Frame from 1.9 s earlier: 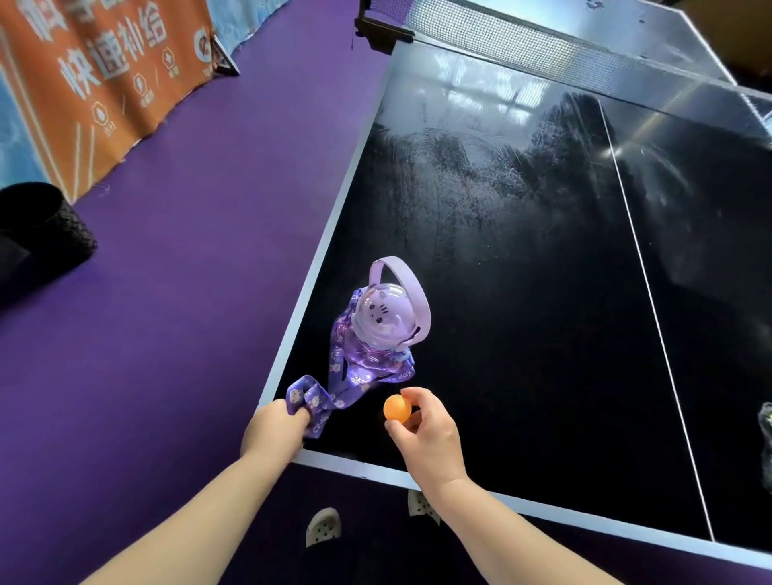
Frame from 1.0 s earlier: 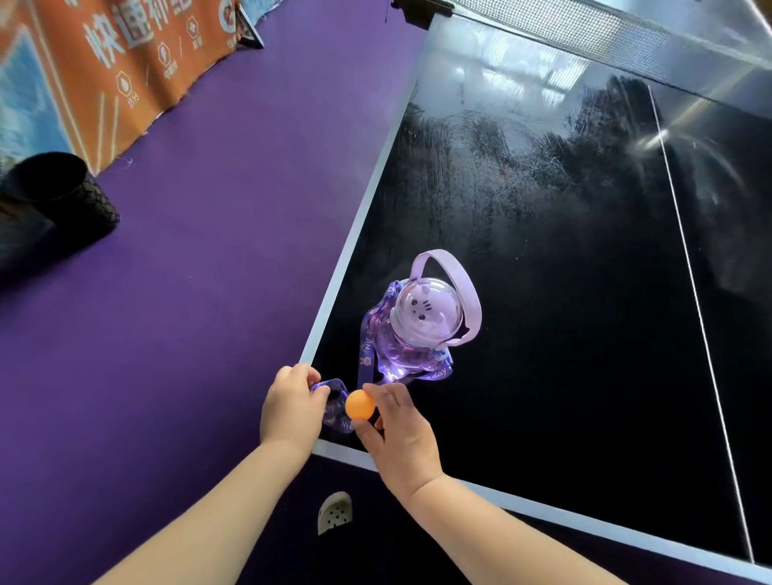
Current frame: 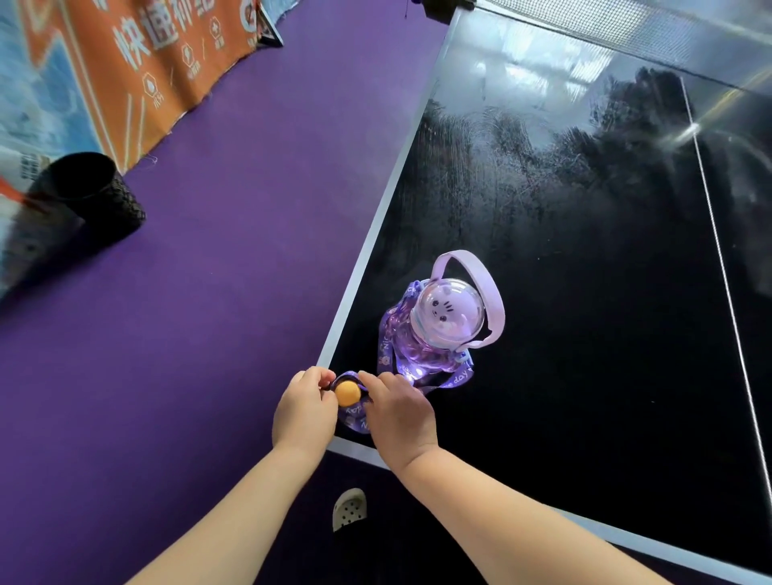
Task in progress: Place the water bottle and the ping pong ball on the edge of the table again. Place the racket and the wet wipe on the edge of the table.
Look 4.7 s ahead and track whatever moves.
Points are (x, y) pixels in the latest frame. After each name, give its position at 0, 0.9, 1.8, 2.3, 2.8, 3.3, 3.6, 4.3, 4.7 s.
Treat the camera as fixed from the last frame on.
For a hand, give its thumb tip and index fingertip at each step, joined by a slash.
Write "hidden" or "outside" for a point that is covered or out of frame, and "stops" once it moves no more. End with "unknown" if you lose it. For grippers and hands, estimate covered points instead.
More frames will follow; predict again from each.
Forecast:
left hand: (321, 387)/(330, 375) (670, 509)/(690, 501) outside outside outside outside outside outside outside
right hand: (365, 438)/(355, 397) (725, 551)/(705, 520) outside outside outside outside outside outside outside

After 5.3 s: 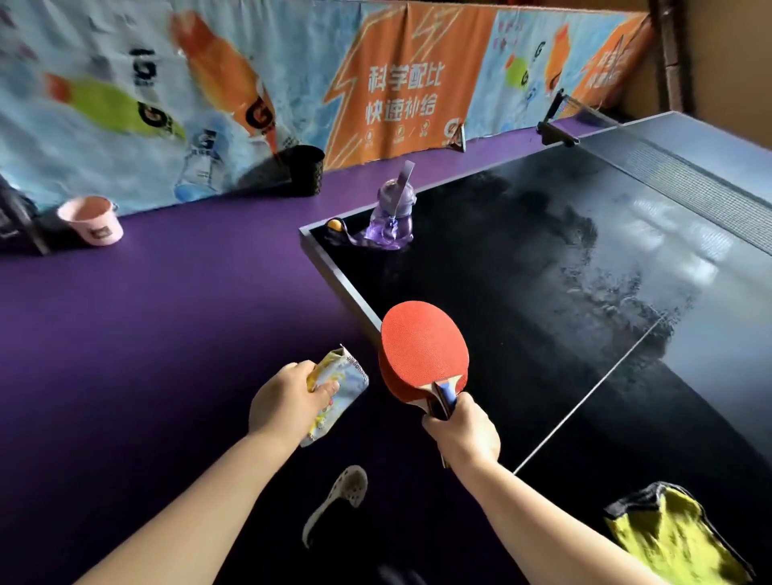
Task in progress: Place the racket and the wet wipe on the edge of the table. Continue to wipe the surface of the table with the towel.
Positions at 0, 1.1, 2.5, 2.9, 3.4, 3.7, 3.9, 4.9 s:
pair of red table tennis rackets: (425, 350) (419, 273) (404, 268) (404, 268) hidden hidden hidden hidden
wet wipe packet: (334, 391) (353, 267) (349, 271) (349, 271) hidden hidden hidden hidden
yellow towel with dark trim: (678, 538) (678, 538) (678, 538) (678, 538) (678, 538) (660, 540) (649, 540) outside
left hand: (333, 376)/(313, 391) (348, 235)/(350, 231) (380, 283)/(394, 282) (503, 394)/(517, 406) (570, 464)/(583, 475) (607, 466)/(625, 474) (614, 463)/(634, 467) outside
right hand: (428, 414)/(449, 414) (387, 277)/(394, 288) (413, 308)/(425, 315) (518, 482)/(520, 485) (629, 559)/(639, 559) (672, 534)/(711, 544) (673, 509)/(720, 526) outside

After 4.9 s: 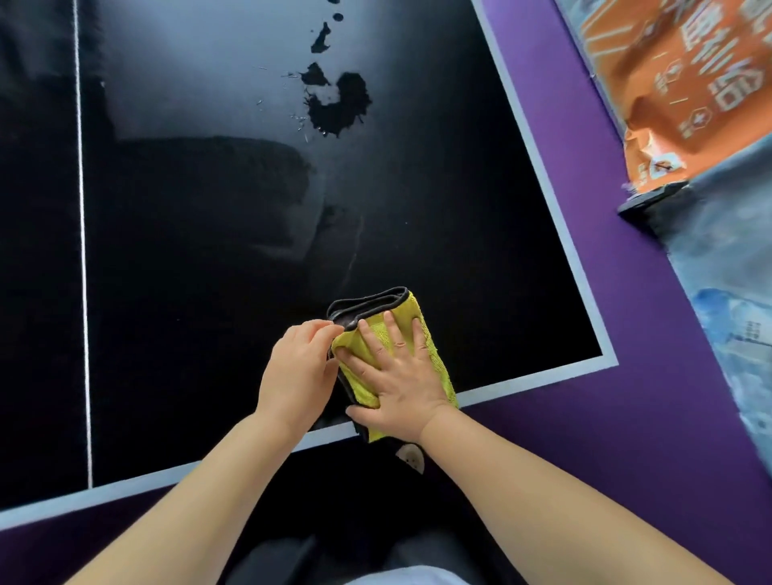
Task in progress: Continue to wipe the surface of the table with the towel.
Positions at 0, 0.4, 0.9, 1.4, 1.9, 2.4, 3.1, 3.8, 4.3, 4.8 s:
yellow towel with dark trim: (391, 363) (510, 334) (534, 308) (513, 262) (526, 283) (446, 289) (233, 293) (320, 240) (484, 260) (478, 213)
left hand: (330, 367)/(339, 334) (436, 334)/(448, 299) (478, 254)/(487, 224) (491, 236)/(482, 228) (524, 313)/(518, 309) (445, 344)/(419, 346) (360, 276)/(331, 308) (434, 276)/(402, 292) (570, 286)/(531, 287) (572, 240)/(525, 240)
right hand: (344, 404)/(337, 344) (486, 364)/(479, 310) (532, 331)/(501, 286) (544, 289)/(498, 266) (591, 309)/(538, 319) (504, 310)/(462, 340) (268, 305)/(225, 332) (368, 251)/(322, 269) (552, 254)/(520, 287) (539, 200)/(521, 234)

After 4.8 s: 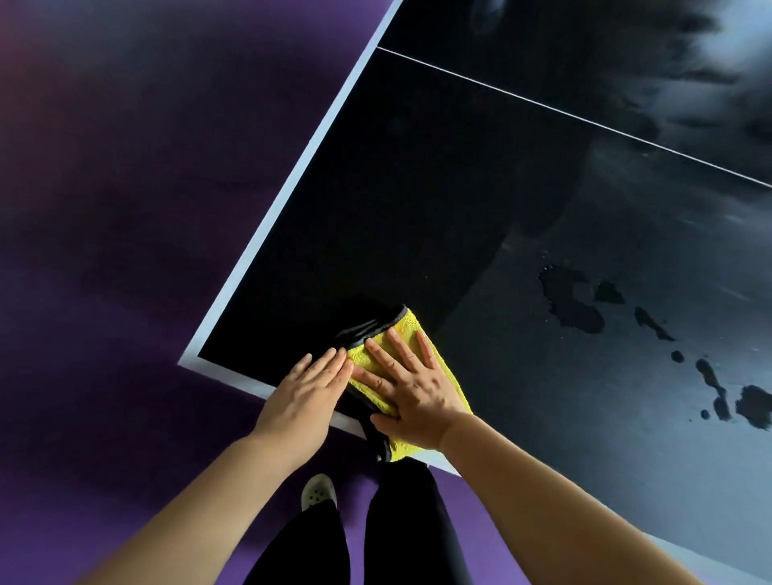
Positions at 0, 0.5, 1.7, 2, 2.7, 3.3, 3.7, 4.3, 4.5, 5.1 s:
yellow towel with dark trim: (402, 382) (506, 250) (595, 205) (560, 276) (481, 444) (567, 419) (618, 301) (641, 165) (658, 165) (674, 282)
left hand: (306, 421)/(341, 365) (451, 321)/(452, 280) (513, 259)/(507, 219) (488, 300)/(501, 260) (411, 443)/(446, 396) (517, 413)/(549, 373) (584, 322)/(584, 272) (613, 277)/(599, 230) (611, 276)/(597, 230) (636, 293)/(642, 255)
right hand: (372, 415)/(350, 362) (479, 266)/(468, 227) (562, 209)/(569, 175) (527, 286)/(528, 246) (450, 473)/(428, 421) (546, 446)/(519, 396) (600, 321)/(576, 281) (613, 169)/(614, 141) (631, 168)/(636, 141) (638, 285)/(645, 249)

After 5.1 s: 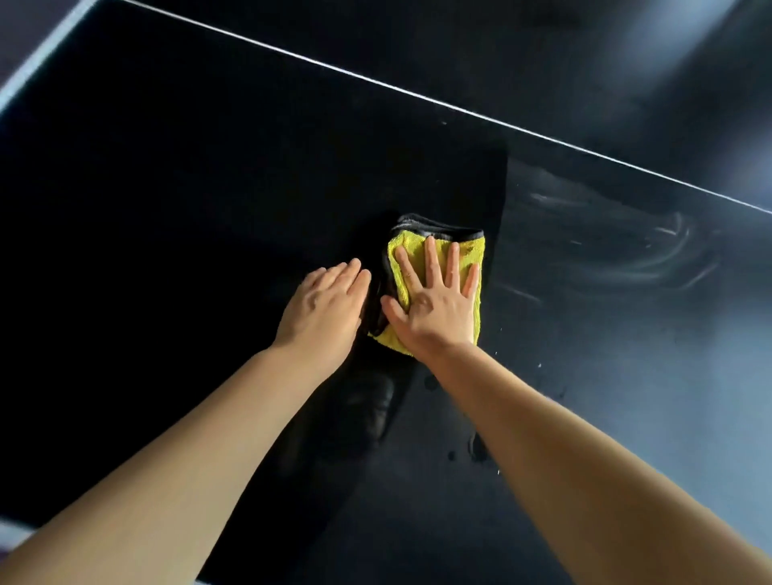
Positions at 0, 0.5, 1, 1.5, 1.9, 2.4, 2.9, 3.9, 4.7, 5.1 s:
yellow towel with dark trim: (432, 287) (321, 507) outside (436, 470) (496, 281) (524, 163) (568, 231) outside (597, 544) (604, 351)
left hand: (362, 309)/(370, 257) (238, 485)/(291, 432) outside/(277, 558) (367, 468)/(391, 407) (450, 343)/(442, 280) (497, 305)/(484, 233) (491, 321)/(483, 259) outside/(457, 575) (547, 534)/(583, 474) (561, 357)/(583, 302)
right hand: (384, 294)/(401, 244) (256, 537)/(274, 452) outside/(273, 566) (389, 493)/(390, 426) (458, 291)/(463, 243) (493, 168)/(501, 131) (533, 236)/(543, 192) outside (549, 563)/(553, 490) (568, 364)/(566, 312)

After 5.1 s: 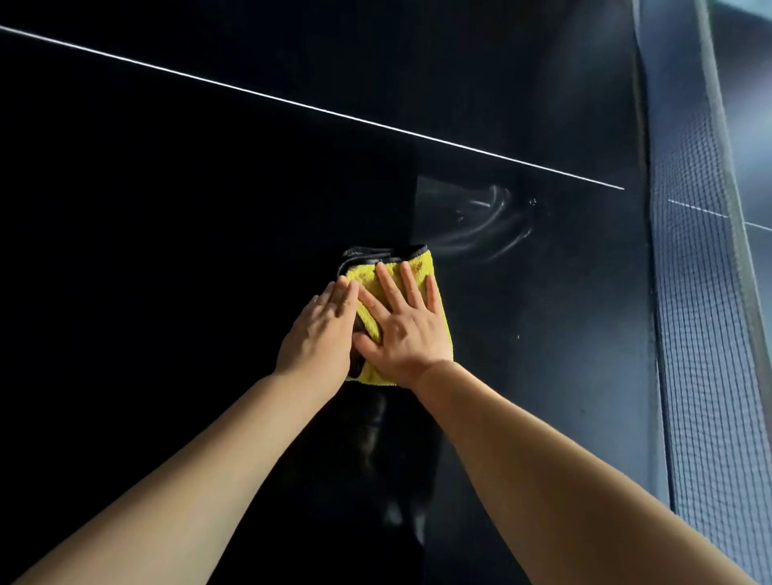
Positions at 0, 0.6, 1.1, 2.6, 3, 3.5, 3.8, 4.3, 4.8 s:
yellow towel with dark trim: (394, 316) (436, 172) (472, 246) (502, 531) (514, 322) (518, 193) (548, 193) (564, 324) outside
left hand: (335, 324)/(350, 266) (389, 306)/(357, 243) (390, 312)/(357, 251) (398, 543)/(440, 482) (458, 363)/(453, 296) (452, 323)/(447, 256) (456, 324)/(448, 255) (485, 361)/(490, 312) (498, 568)/(553, 524)
right hand: (354, 332)/(357, 280) (405, 180)/(410, 141) (439, 257)/(445, 213) (454, 543)/(465, 470) (477, 332)/(482, 281) (488, 198)/(496, 160) (522, 195)/(532, 161) (532, 330)/(544, 282) outside/(539, 521)

